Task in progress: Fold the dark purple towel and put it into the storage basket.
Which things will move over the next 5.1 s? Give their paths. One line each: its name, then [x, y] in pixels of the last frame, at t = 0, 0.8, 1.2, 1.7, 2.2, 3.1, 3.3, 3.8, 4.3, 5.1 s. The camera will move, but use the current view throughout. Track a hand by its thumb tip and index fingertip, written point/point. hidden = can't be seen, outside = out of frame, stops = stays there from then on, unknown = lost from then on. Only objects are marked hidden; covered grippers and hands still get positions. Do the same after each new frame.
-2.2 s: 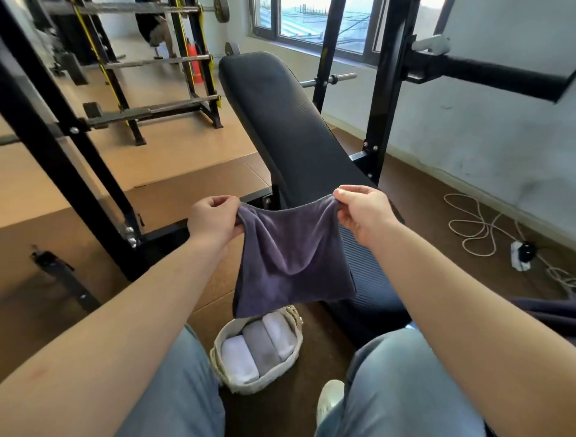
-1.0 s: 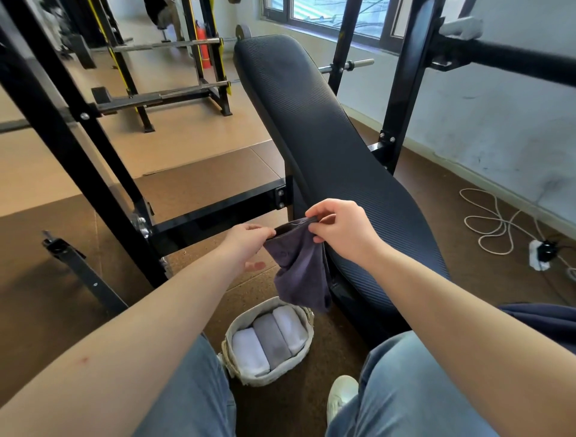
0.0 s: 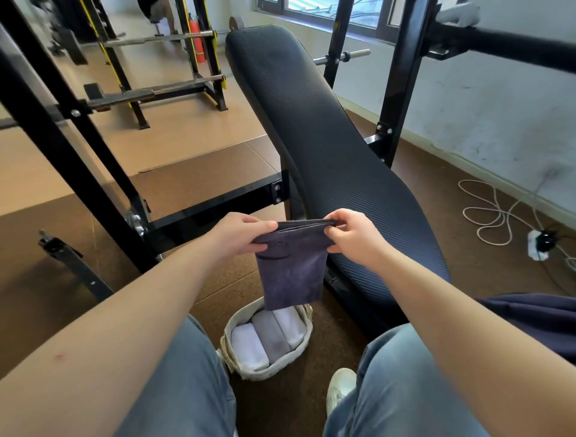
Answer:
dark purple towel: [292, 263] [294, 279] [294, 277] [296, 271] [288, 270] [291, 258] [294, 263] [295, 257] [296, 256] [274, 272]
left hand: [275, 230]/[277, 232] [263, 257]/[274, 254] [268, 264]/[276, 250] [265, 239]/[266, 235] [263, 230]/[257, 211] [269, 247]/[271, 225] [270, 238]/[265, 215] [282, 274]/[276, 232] [276, 258]/[274, 240] [248, 248]/[241, 233]
right hand: [328, 227]/[321, 224] [323, 249]/[321, 245] [320, 269]/[311, 251] [322, 238]/[318, 241] [316, 248]/[322, 227] [321, 248]/[316, 229] [325, 237]/[325, 224] [314, 255]/[307, 238] [324, 284]/[324, 295] [289, 293]/[283, 255]

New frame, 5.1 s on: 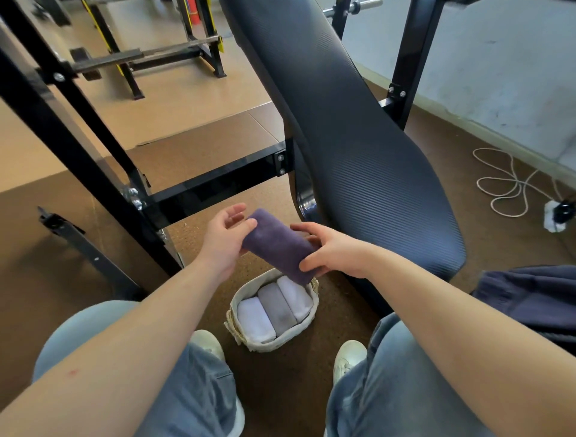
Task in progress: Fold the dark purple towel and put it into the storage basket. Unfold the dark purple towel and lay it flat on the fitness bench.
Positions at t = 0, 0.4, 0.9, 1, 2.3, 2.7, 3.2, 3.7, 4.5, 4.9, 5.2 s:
dark purple towel: [280, 246] [274, 260] [267, 289] [266, 294] [263, 302] [271, 304] stops
dark purple towel: [529, 297] [529, 297] [529, 297] [529, 297] [529, 297] [529, 297] [529, 297] [529, 297] outside outside [571, 249]
left hand: [252, 220]/[244, 204] [255, 235]/[241, 217] [249, 295]/[247, 285] [247, 302]/[249, 294] [265, 322]/[255, 290] [269, 295]/[260, 267] [303, 256]/[297, 220] [422, 232]/[427, 194] [495, 257]/[474, 231] [484, 187]/[479, 187] [463, 156]/[469, 139]
right hand: [297, 268]/[290, 228] [275, 262]/[276, 242] [272, 289]/[270, 275] [270, 293]/[271, 279] [274, 319]/[262, 293] [281, 290]/[277, 260] [312, 248]/[312, 208] [438, 231]/[443, 193] [553, 243]/[552, 232] [507, 180]/[500, 201] [495, 174]/[496, 134]

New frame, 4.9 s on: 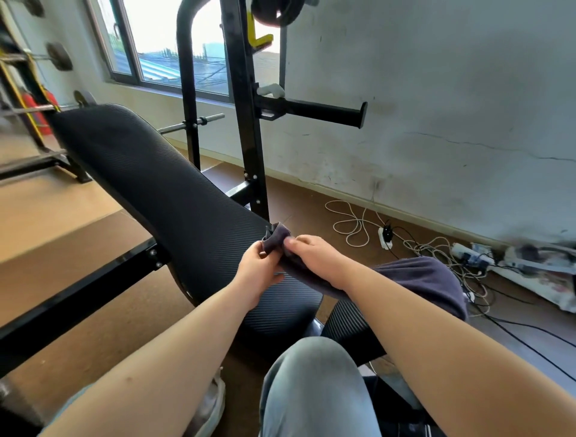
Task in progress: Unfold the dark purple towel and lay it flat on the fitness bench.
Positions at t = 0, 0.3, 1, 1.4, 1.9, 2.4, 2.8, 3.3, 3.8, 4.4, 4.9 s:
dark purple towel: [392, 279] [352, 267] [292, 258] [227, 258] [128, 239] [156, 208] [191, 201] [261, 189] [221, 191] [194, 206] [178, 200]
left hand: [281, 246]/[282, 246] [258, 230]/[259, 219] [213, 205]/[212, 193] [132, 172]/[124, 180] [60, 161]/[69, 135] [88, 117]/[82, 109] [95, 74]/[82, 54] [161, 87]/[155, 84] [134, 132]/[133, 132] [96, 159]/[94, 160] [77, 146]/[71, 147]
right hand: [286, 240]/[287, 254] [277, 238]/[273, 212] [243, 217]/[241, 210] [202, 172]/[198, 171] [197, 109]/[175, 103] [250, 78]/[230, 68] [305, 36]/[303, 30] [303, 72]/[321, 45] [233, 132]/[253, 103] [177, 157]/[190, 131] [165, 150]/[174, 129]

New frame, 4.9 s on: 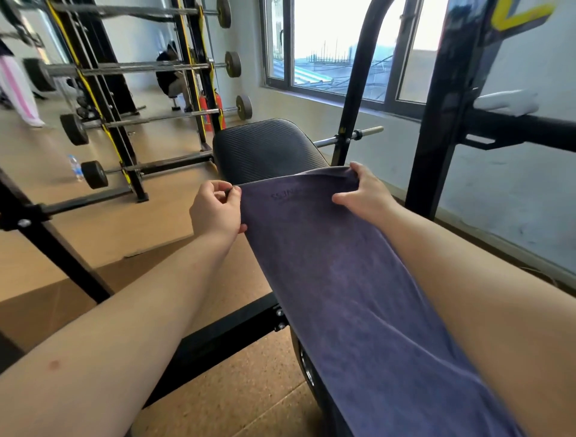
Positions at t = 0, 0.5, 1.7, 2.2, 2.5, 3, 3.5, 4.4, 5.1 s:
dark purple towel: [360, 311] [348, 296] [406, 349] [406, 349] [405, 358] [418, 372] [422, 388] [393, 319] [333, 263]
left hand: [232, 184]/[225, 184] [232, 186]/[226, 184] [358, 289]/[352, 252] [434, 431]/[434, 385] outside outside outside [332, 326]/[330, 319] [243, 208]/[241, 206]
right hand: [337, 196]/[353, 162] [320, 186]/[322, 170] [427, 264]/[441, 243] [518, 389]/[521, 353] outside/[522, 401] outside/[542, 414] outside [513, 285]/[502, 278] [395, 174]/[391, 169]

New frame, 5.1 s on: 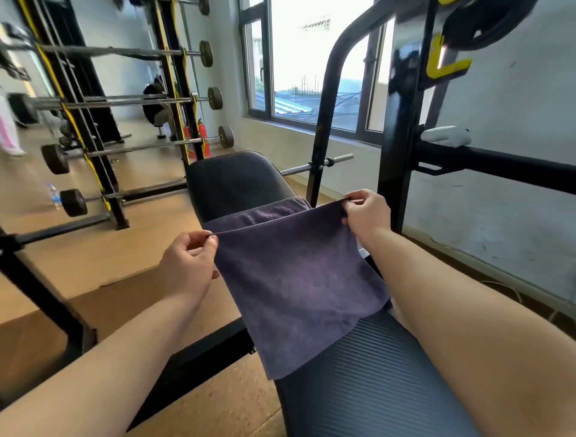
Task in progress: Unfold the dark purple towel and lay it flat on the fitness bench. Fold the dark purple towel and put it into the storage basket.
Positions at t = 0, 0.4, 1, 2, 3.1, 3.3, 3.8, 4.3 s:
dark purple towel: [292, 281] [288, 274] [289, 277] [287, 304] outside outside outside outside
left hand: [208, 233]/[207, 231] [202, 219]/[200, 216] [214, 222]/[212, 220] [167, 227]/[163, 219] outside outside outside outside
right hand: [347, 199]/[344, 195] [317, 190]/[314, 188] [310, 202]/[310, 198] [393, 206]/[392, 201] outside outside outside outside

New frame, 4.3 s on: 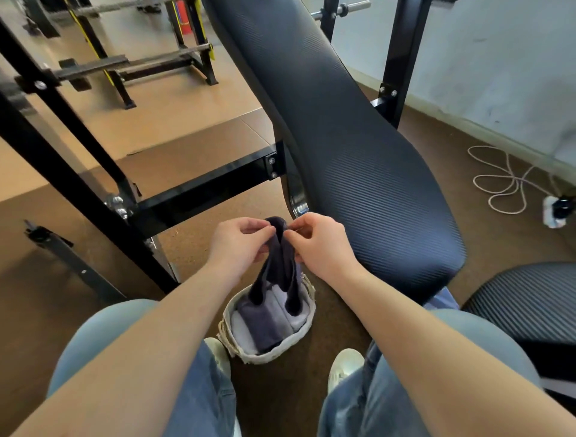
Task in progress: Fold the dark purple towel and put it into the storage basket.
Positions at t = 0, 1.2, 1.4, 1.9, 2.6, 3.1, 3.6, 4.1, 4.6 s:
dark purple towel: [279, 264] [311, 261] [312, 256] [308, 256] [294, 248] [295, 241] [296, 251] [293, 239] [294, 236]
left hand: [271, 227]/[271, 224] [282, 212]/[294, 206] [275, 217]/[274, 213] [278, 251]/[281, 241] [254, 215]/[271, 218] [267, 220]/[269, 213] [262, 216]/[272, 211] [264, 222]/[263, 215] [266, 203]/[254, 192]
right hand: [287, 231]/[287, 228] [314, 222]/[310, 218] [319, 220]/[312, 214] [320, 220]/[313, 214] [326, 220]/[320, 216] [325, 222]/[320, 216] [324, 213]/[325, 209] [325, 223]/[323, 215] [330, 207]/[332, 197]

